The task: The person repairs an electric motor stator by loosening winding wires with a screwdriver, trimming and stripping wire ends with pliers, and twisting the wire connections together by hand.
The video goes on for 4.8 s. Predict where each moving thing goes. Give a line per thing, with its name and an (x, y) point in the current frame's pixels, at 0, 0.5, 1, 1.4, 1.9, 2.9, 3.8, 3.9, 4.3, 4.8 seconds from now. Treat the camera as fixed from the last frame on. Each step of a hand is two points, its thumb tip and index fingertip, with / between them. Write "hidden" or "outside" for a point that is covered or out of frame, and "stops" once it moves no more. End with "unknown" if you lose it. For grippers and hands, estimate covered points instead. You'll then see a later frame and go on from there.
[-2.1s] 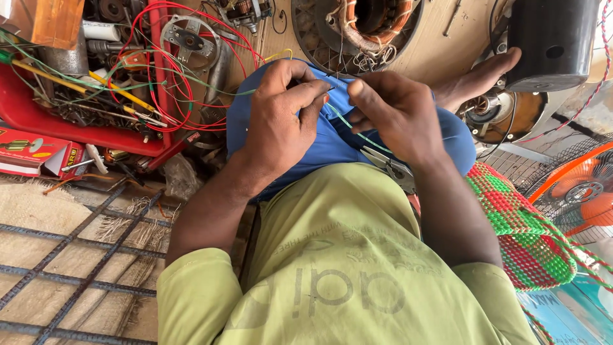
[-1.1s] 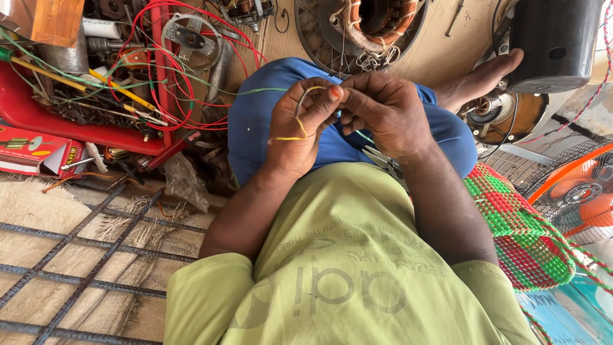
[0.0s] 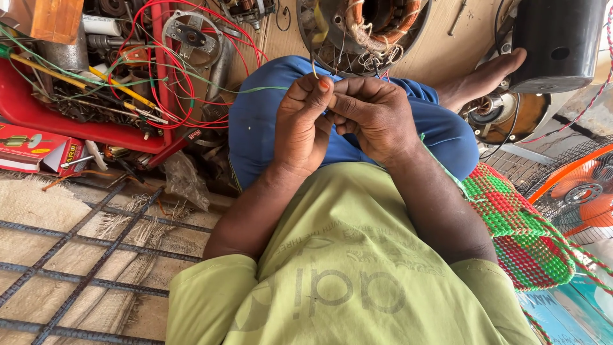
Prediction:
short yellow wire with grey sleeve: (313, 46) (310, 71) (317, 36) (280, 104) (309, 72) (284, 68) (280, 91) (283, 93) (287, 102) (279, 68)
left hand: (321, 83)/(327, 84) (318, 85)/(325, 82) (312, 87)/(326, 78) (311, 87)/(325, 80) (313, 91)/(329, 82) (303, 96)/(306, 86) (327, 108)/(324, 97) (331, 111)/(327, 100) (338, 119)/(333, 112) (324, 88)/(318, 79)
right hand: (335, 97)/(330, 93) (328, 97)/(327, 94) (328, 99)/(333, 94) (330, 107)/(331, 95) (337, 103)/(333, 101) (325, 110)/(322, 112) (341, 124)/(348, 105) (344, 119)/(346, 106) (349, 122)/(342, 120) (351, 130)/(349, 135)

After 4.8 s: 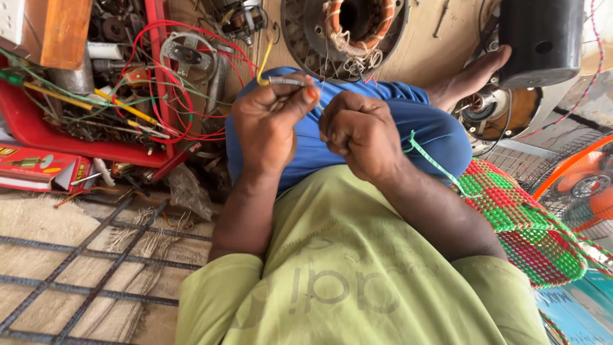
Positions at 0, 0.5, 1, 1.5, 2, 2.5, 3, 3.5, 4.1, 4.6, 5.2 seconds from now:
short yellow wire with grey sleeve: (262, 81) (184, 63) (247, 41) (292, 26) stops
red-handled pliers: hidden (412, 193) (412, 193) (412, 193) (412, 193) (412, 193) (412, 193) (413, 193) (417, 202) (610, 217) (431, 148)
red stator lead wire with dark sleeve: hidden (368, 81) (368, 81) (368, 81) (355, 88) (344, 91) (336, 94) (333, 94) (330, 94) stops
left hand: (307, 98)/(301, 90) (240, 73)/(238, 66) (287, 43)/(283, 40) (298, 46)/(292, 36) (339, 104)/(338, 90) (345, 97)/(347, 86) (334, 104)/(337, 98) (330, 108)/(336, 101) (324, 107)/(337, 100) (331, 107)/(340, 103) (325, 106)/(331, 104)
right hand: (335, 135)/(334, 140) (448, 101)/(454, 96) (447, 82)/(450, 79) (399, 89)/(402, 84) (356, 100)/(364, 92) (339, 127)/(347, 124) (462, 192)/(466, 186) (437, 217)/(444, 204) (432, 248)/(417, 225) (590, 288)/outside (426, 201)/(420, 181)

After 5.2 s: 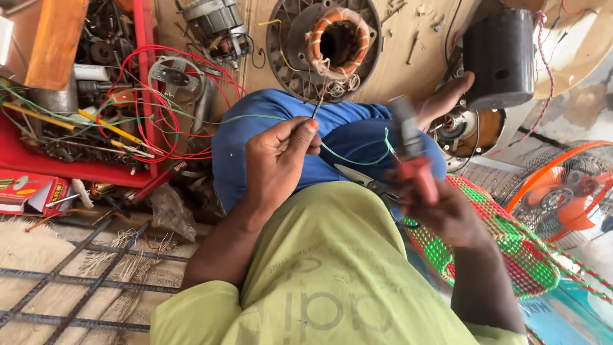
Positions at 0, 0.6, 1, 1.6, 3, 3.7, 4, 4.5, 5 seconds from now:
red-handled pliers: (414, 161) (343, 144) (341, 147) (338, 154) (337, 155) (378, 192) (378, 192) (378, 192) hidden
red stator lead wire with dark sleeve: (316, 111) (313, 112) (313, 113) (312, 116) (316, 114) (318, 121) (319, 121) (318, 120) (314, 125)
left hand: (313, 124)/(319, 121) (303, 123)/(315, 129) (301, 119)/(314, 129) (303, 119)/(314, 130) (308, 128)/(313, 122) (312, 140)/(324, 138) (313, 140)/(327, 139) (312, 141)/(319, 135) (311, 139)/(311, 133)
right hand: (412, 213)/(405, 193) (370, 201)/(356, 167) (366, 193)/(358, 186) (361, 192)/(356, 189) (370, 199)/(361, 195) (437, 232)/(439, 217) (432, 166)/(426, 159) (333, 109)/(324, 106) (327, 110)/(322, 106)

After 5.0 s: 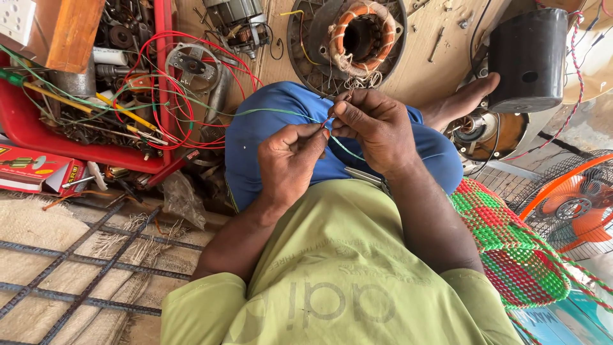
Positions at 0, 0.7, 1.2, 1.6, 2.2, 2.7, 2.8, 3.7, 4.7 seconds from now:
left hand: (325, 135)/(325, 128) (325, 132)/(324, 131) (323, 128)/(321, 127) (327, 126)/(322, 127) (321, 129)/(322, 122) (321, 127)/(324, 127) (322, 127)/(324, 126) (318, 131)/(320, 127) (333, 129)/(338, 124)

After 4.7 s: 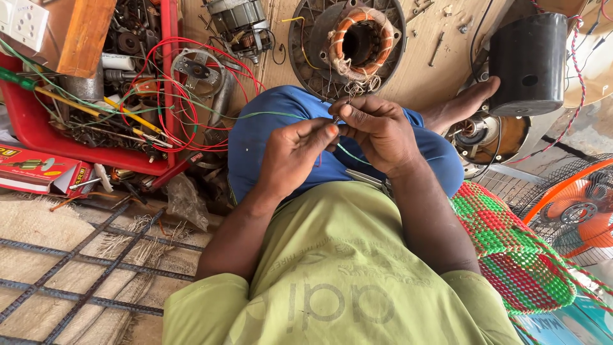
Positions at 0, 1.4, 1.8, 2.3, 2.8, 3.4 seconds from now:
red-handled pliers: hidden hidden (402, 202) (402, 202) (404, 214) (465, 253)
red stator lead wire with dark sleeve: (335, 121) (334, 114) (330, 109) (335, 113) stops
left hand: (333, 134)/(338, 129) (326, 131)/(335, 126) (321, 126)/(329, 120) (328, 133)/(336, 130) (332, 133)/(338, 130) (330, 129)/(334, 125)
right hand: (349, 108)/(339, 109) (366, 94)/(358, 93) (364, 111)/(353, 111) (455, 229)/(467, 216) (418, 242)/(422, 245) (464, 283)/(449, 257)

